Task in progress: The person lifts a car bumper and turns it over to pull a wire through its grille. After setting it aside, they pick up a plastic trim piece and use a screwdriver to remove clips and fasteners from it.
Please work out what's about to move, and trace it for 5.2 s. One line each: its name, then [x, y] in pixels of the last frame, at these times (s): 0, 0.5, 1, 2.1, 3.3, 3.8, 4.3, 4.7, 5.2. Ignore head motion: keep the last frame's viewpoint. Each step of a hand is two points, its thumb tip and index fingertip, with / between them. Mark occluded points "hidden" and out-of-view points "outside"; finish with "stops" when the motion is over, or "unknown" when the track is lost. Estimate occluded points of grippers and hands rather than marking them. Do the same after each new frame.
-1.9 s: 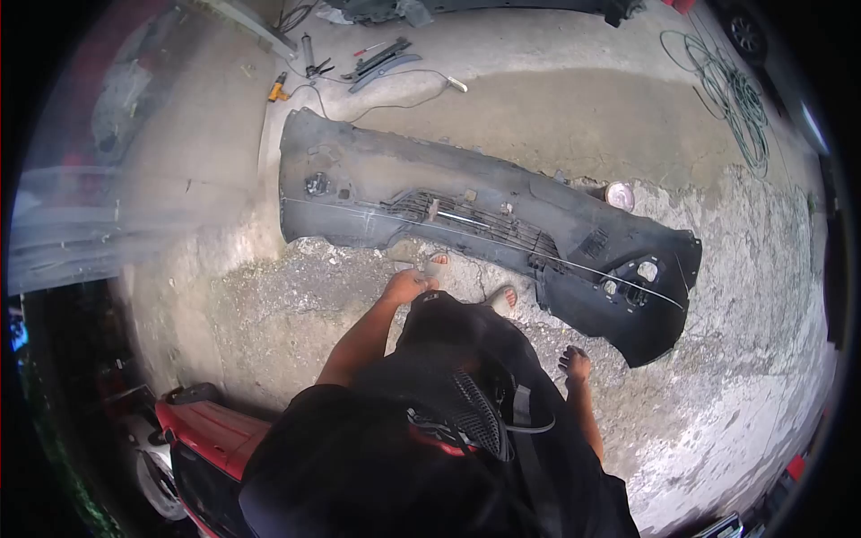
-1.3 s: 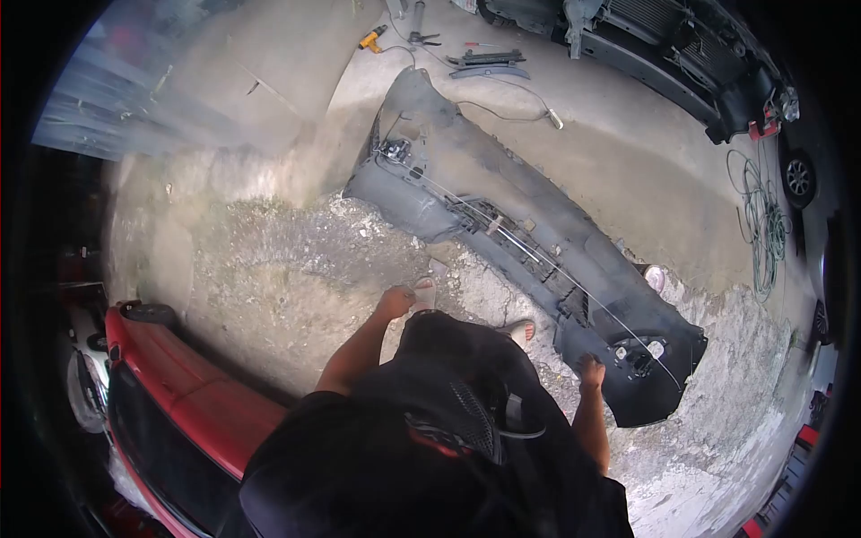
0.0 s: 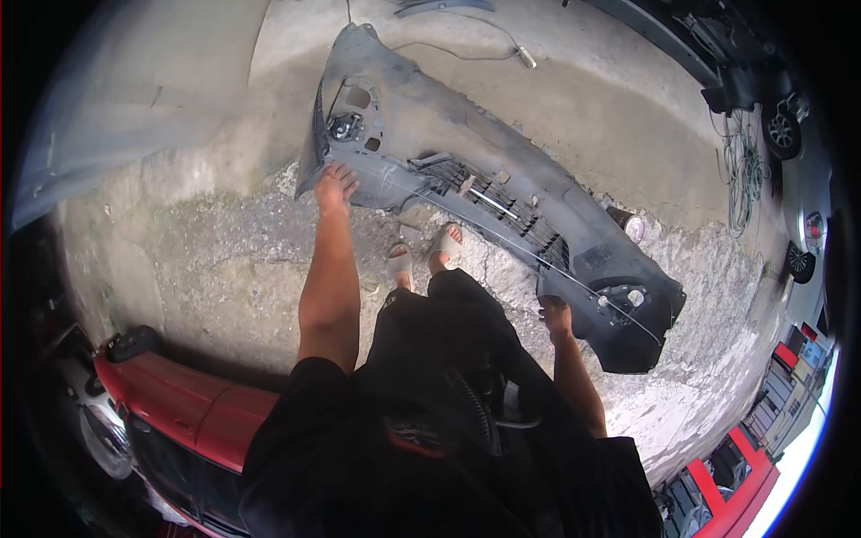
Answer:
gray car bumper: [500, 196] [500, 196] [500, 196] [500, 196] [500, 196] [506, 203] [504, 232] [477, 239] [472, 236]
metal-handled hammer: [487, 199] [487, 199] [487, 199] [449, 251] [467, 239] [467, 239] hidden hidden hidden
long thin metal wire: [511, 242] [511, 242] [511, 242] [511, 242] [511, 242] [587, 224] [616, 208] [576, 139] [548, 120]
left hand: [330, 167]/[336, 160] [341, 183]/[343, 179] [424, 233]/[418, 227] [429, 248]/[415, 240] [453, 221]/[455, 213] [455, 219]/[454, 218] [448, 245]/[445, 244] [451, 270]/[449, 272] [469, 269]/[467, 269]
right hand: [542, 297]/[540, 297] [540, 303]/[536, 304] [517, 363]/[518, 362] [517, 296]/[517, 295] [514, 272]/[516, 273] [598, 297]/[610, 275] [659, 255]/[653, 238] [643, 215]/[636, 206] [544, 255]/[545, 250]

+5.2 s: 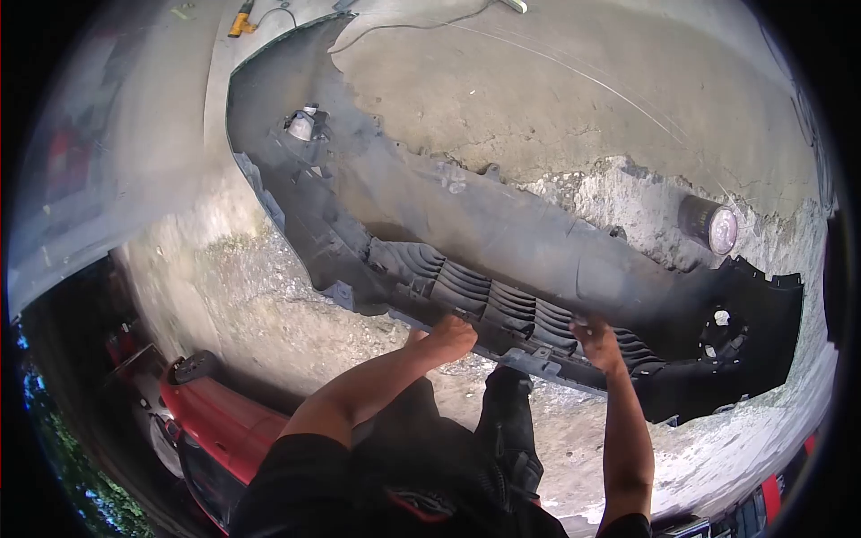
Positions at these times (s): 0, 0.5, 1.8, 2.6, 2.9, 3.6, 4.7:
gray car bumper: [491, 276] [505, 291] [500, 284] [510, 276] [510, 276] [510, 276] [430, 173]
long thin metal wire: [585, 77] [585, 77] [585, 77] [585, 77] [585, 77] [541, 117] [529, 138]
left hand: [463, 342]/[461, 341] [448, 336]/[450, 334] [294, 287]/[292, 260] [268, 314]/[265, 293] [205, 249]/[207, 232] [245, 98]/[253, 92] [328, 50]/[338, 52]
right hand: [573, 326]/[578, 314] [516, 373]/[531, 351] [486, 446]/[509, 446] [448, 459]/[465, 457] [418, 419]/[441, 414] [334, 48]/[348, 48] [332, 60]/[338, 54]

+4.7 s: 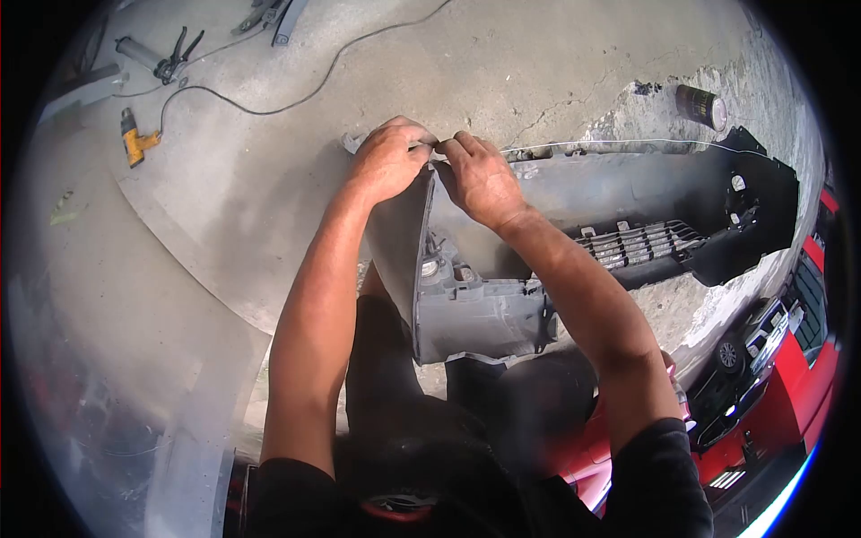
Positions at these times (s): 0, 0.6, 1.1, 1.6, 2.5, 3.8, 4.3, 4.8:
gray car bumper: [592, 229] [585, 235] [588, 237] [590, 235] [578, 249] [632, 226] stops
long thin metal wire: [619, 141] [624, 141] [635, 136] [629, 127] [679, 200] hidden hidden hidden
left hand: [425, 148]/[427, 140] [425, 165]/[421, 159] [416, 157]/[413, 152] [374, 153]/[366, 151] [377, 280]/[327, 236] [549, 426]/[544, 412] [696, 345]/[703, 321] [769, 276]/[767, 264]
right hand: [448, 163]/[446, 148] [449, 174]/[464, 168] [445, 157]/[456, 156] [462, 142]/[458, 141] [591, 202]/[591, 194] [617, 409]/[612, 405] [727, 386]/[722, 375] [729, 352]/[722, 349]

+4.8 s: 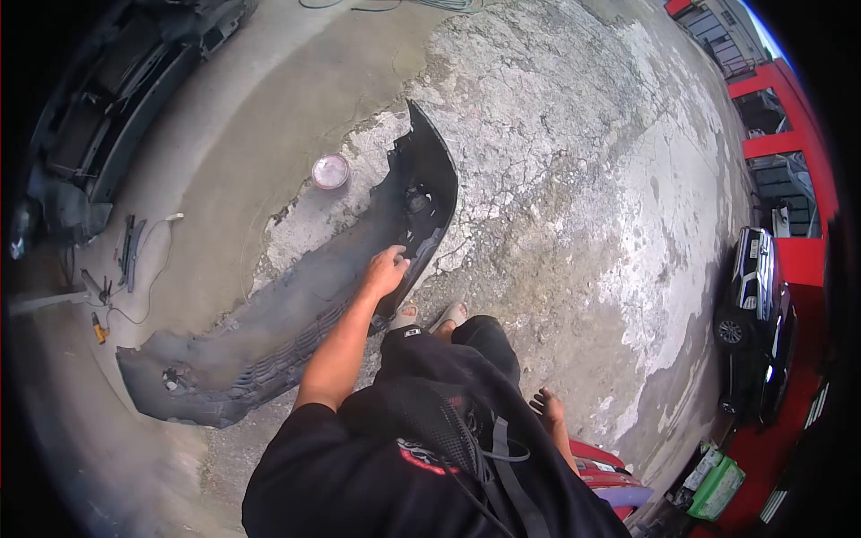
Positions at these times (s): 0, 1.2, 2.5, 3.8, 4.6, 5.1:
gray car bumper: [309, 316] [309, 316] [309, 316] [314, 301] [318, 280] [319, 266]
long thin metal wire: hidden [407, 82] [365, 118] [346, 135] [471, 155] [487, 168]
left hand: [407, 260]/[401, 248] [402, 153]/[396, 163] [319, 153]/[313, 155] [398, 133]/[397, 134] [409, 124]/[410, 128] [406, 134]/[410, 142]
right hand: [544, 388]/[539, 389] [418, 123]/[423, 134] [480, 87]/[483, 94] [445, 126]/[431, 120] [527, 106]/[528, 107] [541, 120]/[544, 121]

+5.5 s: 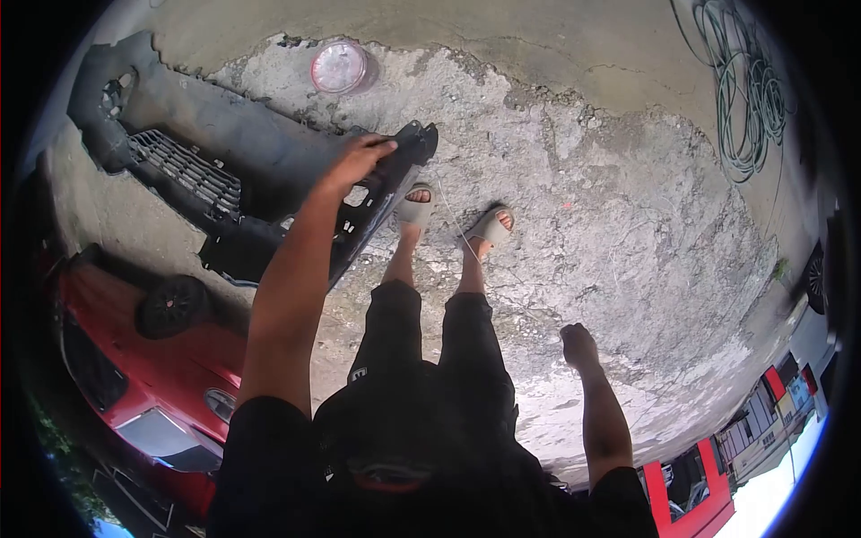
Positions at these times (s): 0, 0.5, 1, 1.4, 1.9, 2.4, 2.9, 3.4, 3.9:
gray car bumper: [202, 159] [178, 192] stops
long thin metal wire: [471, 253] [540, 367] [710, 460] hidden hidden hidden outside outside [646, 529]
left hand: [392, 144]/[390, 146] [325, 239]/[319, 219] [702, 515]/[726, 440] unknown
right hand: [565, 336]/[561, 336] [606, 387]/[614, 389] [689, 481]/[686, 461] [685, 509]/[684, 487] [712, 370]/[700, 358] [622, 396]/[629, 387] [735, 436]/[742, 419] unknown

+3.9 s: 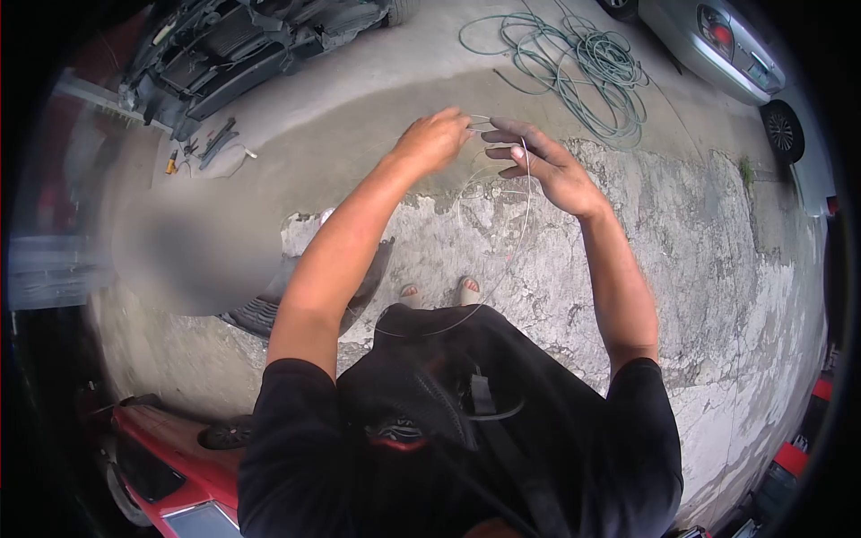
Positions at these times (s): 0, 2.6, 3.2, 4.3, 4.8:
long thin metal wire: [504, 269] [604, 27] [431, 271] [223, 534] outside
right hand: [513, 146]/[496, 121] [557, 134]/[508, 135] [483, 256]/[460, 261] [396, 446]/[394, 440] [395, 408]/[405, 399]

